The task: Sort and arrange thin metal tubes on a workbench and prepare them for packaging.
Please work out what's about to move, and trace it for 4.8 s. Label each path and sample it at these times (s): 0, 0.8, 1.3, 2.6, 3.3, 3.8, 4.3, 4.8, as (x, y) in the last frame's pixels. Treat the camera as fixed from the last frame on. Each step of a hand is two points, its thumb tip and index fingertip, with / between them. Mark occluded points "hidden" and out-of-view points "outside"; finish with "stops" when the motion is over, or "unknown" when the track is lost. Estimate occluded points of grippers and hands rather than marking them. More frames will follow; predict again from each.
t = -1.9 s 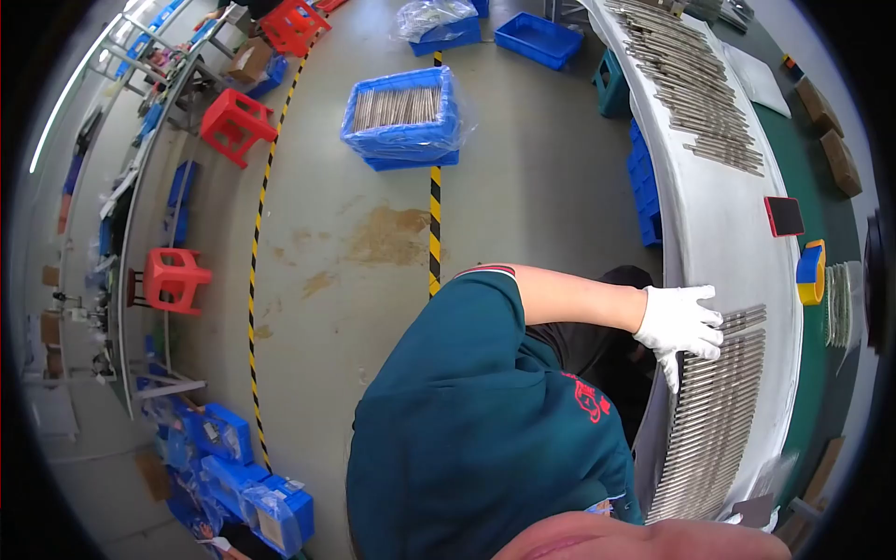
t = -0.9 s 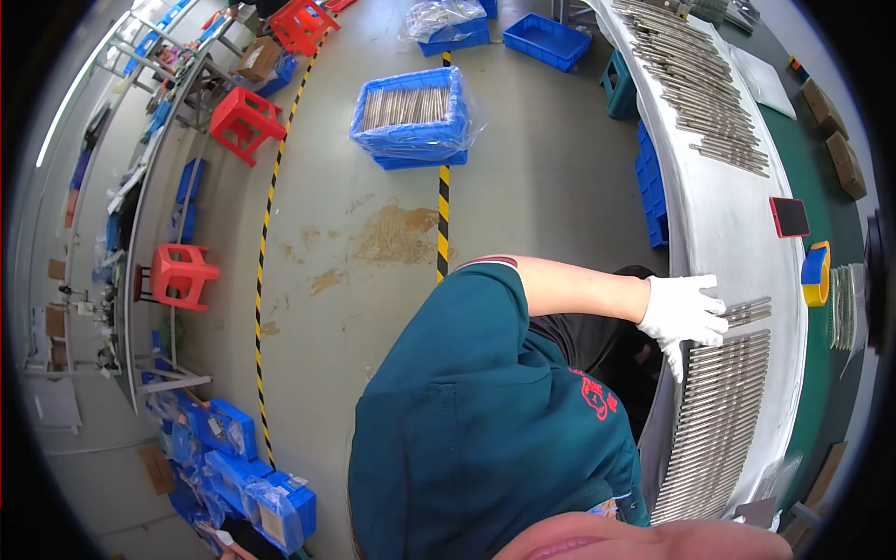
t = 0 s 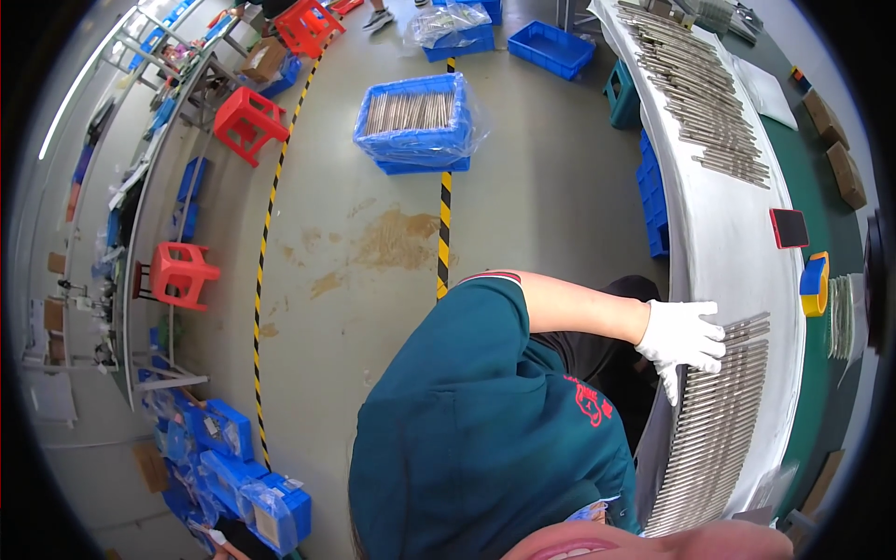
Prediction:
gray-brown sanding sponge block: (756, 517) (755, 519) (750, 518) (742, 527) stops
row of thin metal tubes: (715, 423) (715, 426) (711, 420) (710, 422) (705, 431) (701, 436) stops
left hand: (660, 405)/(713, 367) (672, 363)/(712, 318) (655, 392)/(710, 351) (643, 346)/(691, 298) (628, 387)/(691, 345) (634, 364)/(695, 316) (631, 387)/(693, 348) (630, 409)/(692, 369)
right hand: (738, 521)/(748, 540) (731, 530)/(742, 548) (726, 551)/outside (732, 527)/(734, 544) stops

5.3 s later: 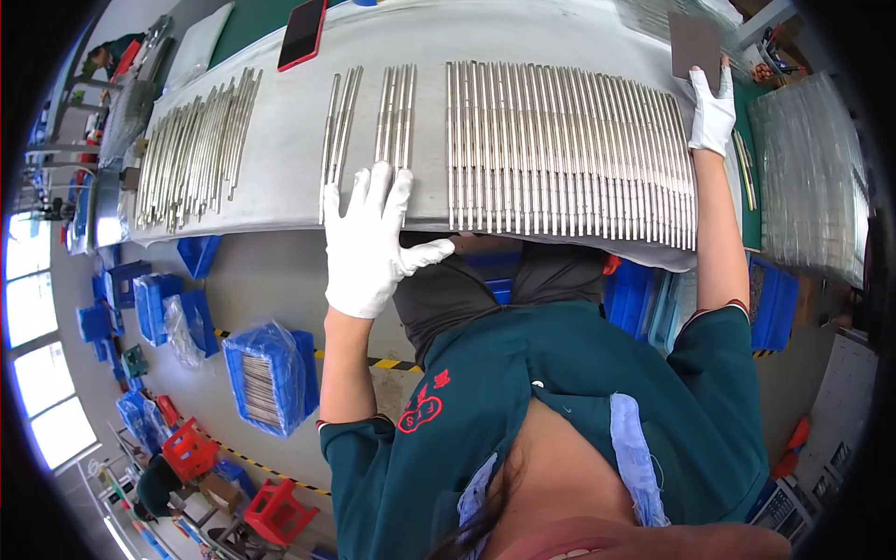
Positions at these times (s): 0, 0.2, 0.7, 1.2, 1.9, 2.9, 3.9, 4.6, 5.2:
gray-brown sanding sponge block: (694, 45) (695, 46) (694, 45) (695, 47) (695, 61) (720, 64) (705, 69) (706, 47) (704, 47)
row of thin metal tubes: (560, 151) (563, 153) (563, 151) (556, 152) (570, 150) (565, 151) (565, 149) (528, 142) (482, 139)
left hand: (450, 246)/(406, 173) (510, 266)/(478, 175) (482, 261)/(449, 178) (518, 272)/(494, 181) (545, 278)/(541, 184) (551, 281)/(539, 187) (547, 274)/(551, 190) (557, 274)/(558, 187) (532, 269)/(525, 182)
right hand: (691, 64)/(720, 57) (691, 64)/(719, 56) (691, 63)/(719, 55) (693, 65)/(719, 57) (694, 70)/(718, 56) (717, 78)/(735, 75) (707, 69)/(723, 60) (698, 67)/(726, 63) (698, 64)/(722, 61)

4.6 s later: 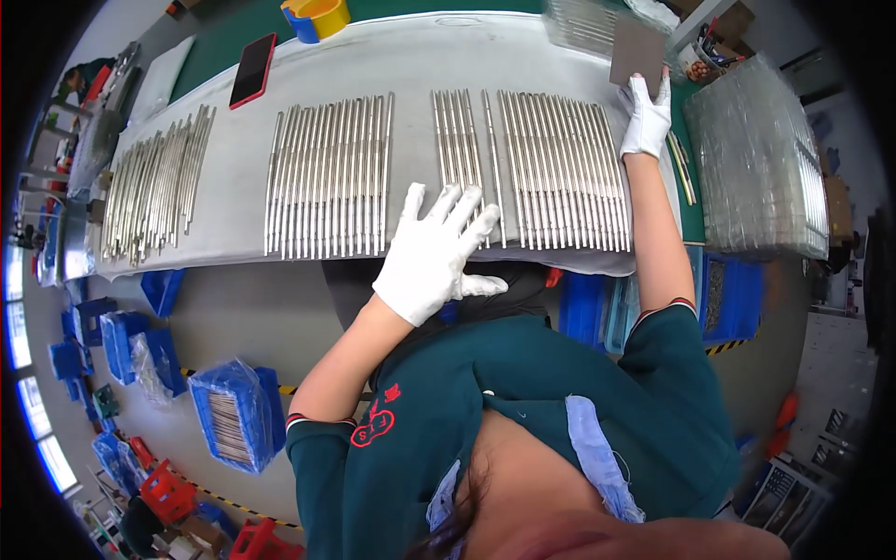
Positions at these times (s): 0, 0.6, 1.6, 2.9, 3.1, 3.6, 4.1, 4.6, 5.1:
gray-brown sanding sponge block: (638, 53) (636, 53) (630, 61) (620, 68) (621, 70) (619, 73) (620, 72) (637, 69) (639, 62)
row of thin metal tubes: (459, 165) (415, 166) (428, 169) (428, 165) (431, 165) (433, 166) (433, 165) (437, 171) (427, 173)
left hand: (497, 289)/(490, 205) (472, 286)/(458, 203) (482, 291)/(480, 205) (566, 292)/(590, 218) (554, 296)/(578, 218) (531, 300)/(550, 214) (559, 300)/(582, 219) (601, 286)/(625, 210) (551, 287)/(562, 205)
right hand: (630, 73)/(660, 65) (629, 70)/(655, 65) (630, 72)/(656, 64) (620, 69)/(641, 59) (621, 70)/(643, 60) (623, 69)/(645, 59) (623, 71)/(645, 58) (640, 71)/(658, 59) (637, 71)/(662, 67)

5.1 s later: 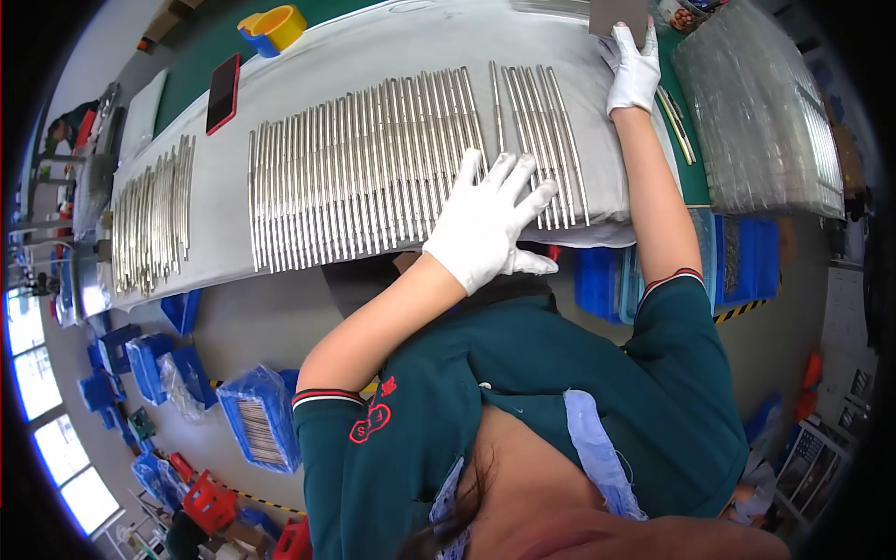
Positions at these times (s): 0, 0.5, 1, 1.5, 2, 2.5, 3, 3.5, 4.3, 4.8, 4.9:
gray-brown sanding sponge block: (617, 17) (610, 17) (607, 19) (601, 24) (581, 26) (537, 41) (538, 106) (505, 114) (480, 44) (416, 50) (417, 45)
left hand: (547, 267)/(548, 179) (485, 245)/(461, 164) (533, 247)/(527, 166) (573, 249)/(577, 178) (521, 231)/(527, 169) (541, 243)/(529, 194) (530, 238)/(530, 202) (541, 242)/(530, 201) (545, 241)/(532, 195) (540, 248)/(532, 189) (537, 247)/(532, 190)
right hand: (616, 27)/(644, 19) (609, 26)/(637, 15) (604, 25)/(630, 13) (601, 27)/(624, 8) (581, 28)/(602, 4) (559, 62)/(561, 22) (568, 117)/(536, 78) (547, 127)/(514, 85) (518, 57)/(509, 0) (443, 43)/(421, 24) (448, 41)/(428, 22)

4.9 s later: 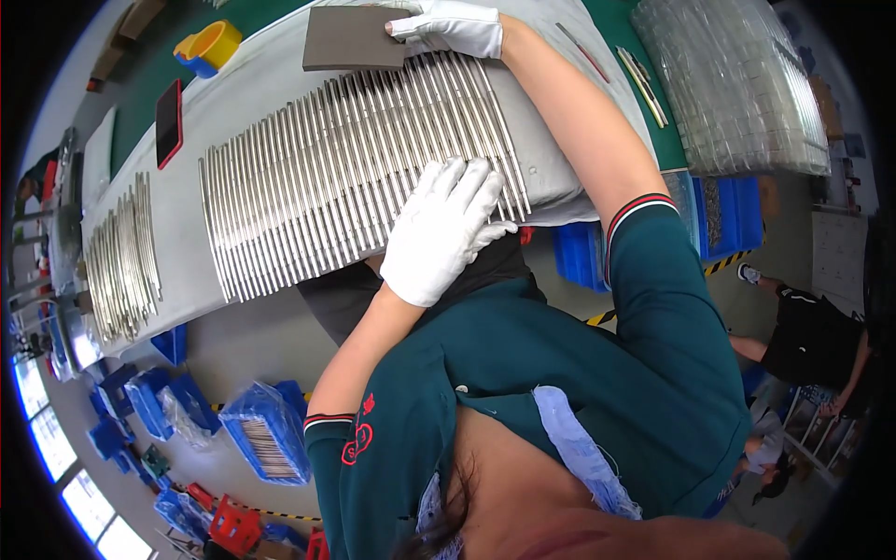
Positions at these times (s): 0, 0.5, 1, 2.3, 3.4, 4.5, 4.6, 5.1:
gray-brown sanding sponge block: (354, 38) (387, 30) hidden hidden hidden hidden hidden (468, 5)
row of thin metal tubes: (357, 171) (356, 171) (361, 164) (340, 169) (347, 170) (340, 173) stops
left hand: (507, 231)/(494, 173) (541, 224)/(529, 168) (514, 246)/(505, 173) (523, 266)/(517, 175) (493, 268)/(479, 176) (510, 252)/(505, 168) (517, 252)/(511, 167) (458, 263)/(431, 180)
right hand: (385, 29)/(364, 12) (417, 28)/(392, 1) outside outside outside outside outside outside

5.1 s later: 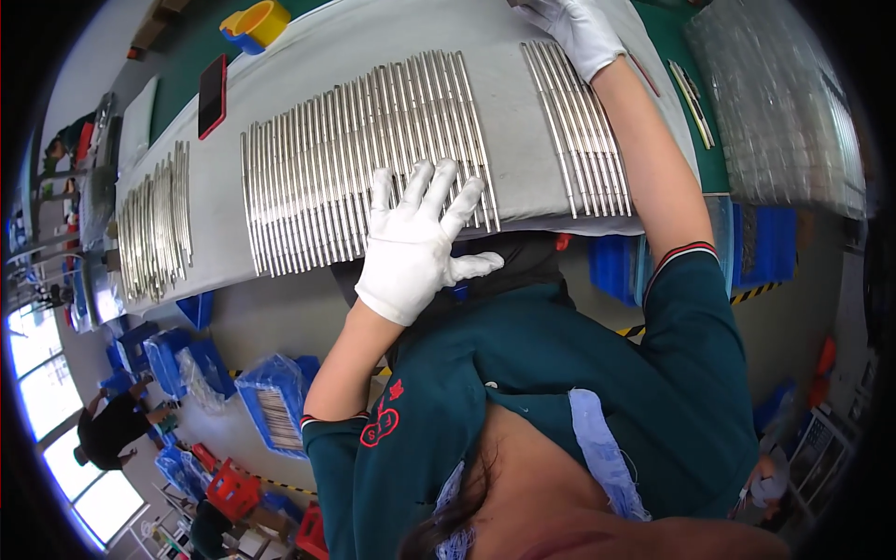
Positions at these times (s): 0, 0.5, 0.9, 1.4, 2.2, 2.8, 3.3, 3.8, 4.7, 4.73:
gray-brown sanding sponge block: (521, 3) outside outside outside outside outside stops
row of thin metal tubes: (381, 162) (362, 169) (364, 165) (389, 163) (378, 161) (364, 164) (422, 136) (386, 148) (415, 142) (414, 142)
left hand: (491, 262)/(472, 176) (526, 271)/(518, 180) (464, 256)/(432, 179) (526, 258)/(510, 173) (511, 251)/(489, 170) (436, 244)/(381, 178) (518, 254)/(485, 168) (433, 244)/(380, 174) (387, 236)/(325, 186) (393, 237)/(331, 185)

